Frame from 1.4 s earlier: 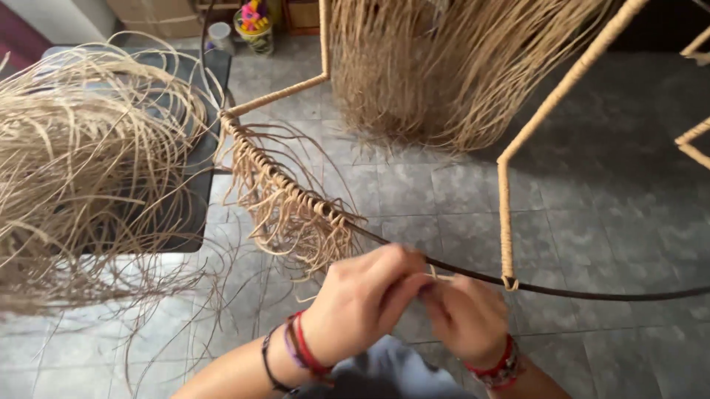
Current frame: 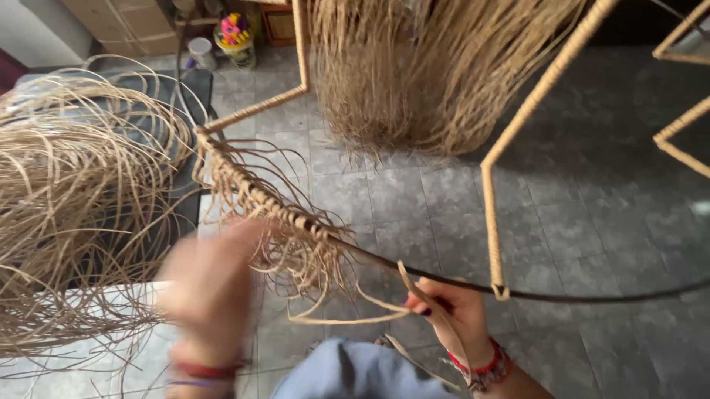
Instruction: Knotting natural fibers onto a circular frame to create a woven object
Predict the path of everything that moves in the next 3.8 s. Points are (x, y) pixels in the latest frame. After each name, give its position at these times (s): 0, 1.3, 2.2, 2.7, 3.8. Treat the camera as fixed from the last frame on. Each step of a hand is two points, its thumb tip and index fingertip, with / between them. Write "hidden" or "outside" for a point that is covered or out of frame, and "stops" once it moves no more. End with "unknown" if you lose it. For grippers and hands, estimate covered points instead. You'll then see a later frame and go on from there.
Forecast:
single tan fiber strand: (413, 293) (391, 296) (379, 291) (385, 289) (286, 269)
left hand: (251, 242)/(238, 231) (275, 259)/(289, 250) (332, 180)/(331, 236) (330, 166)/(331, 215) (223, 301)/(242, 322)
right hand: (424, 311)/(414, 314) (401, 315)/(387, 314) (395, 323)/(393, 316) (392, 330)/(390, 329) (372, 283)/(378, 282)

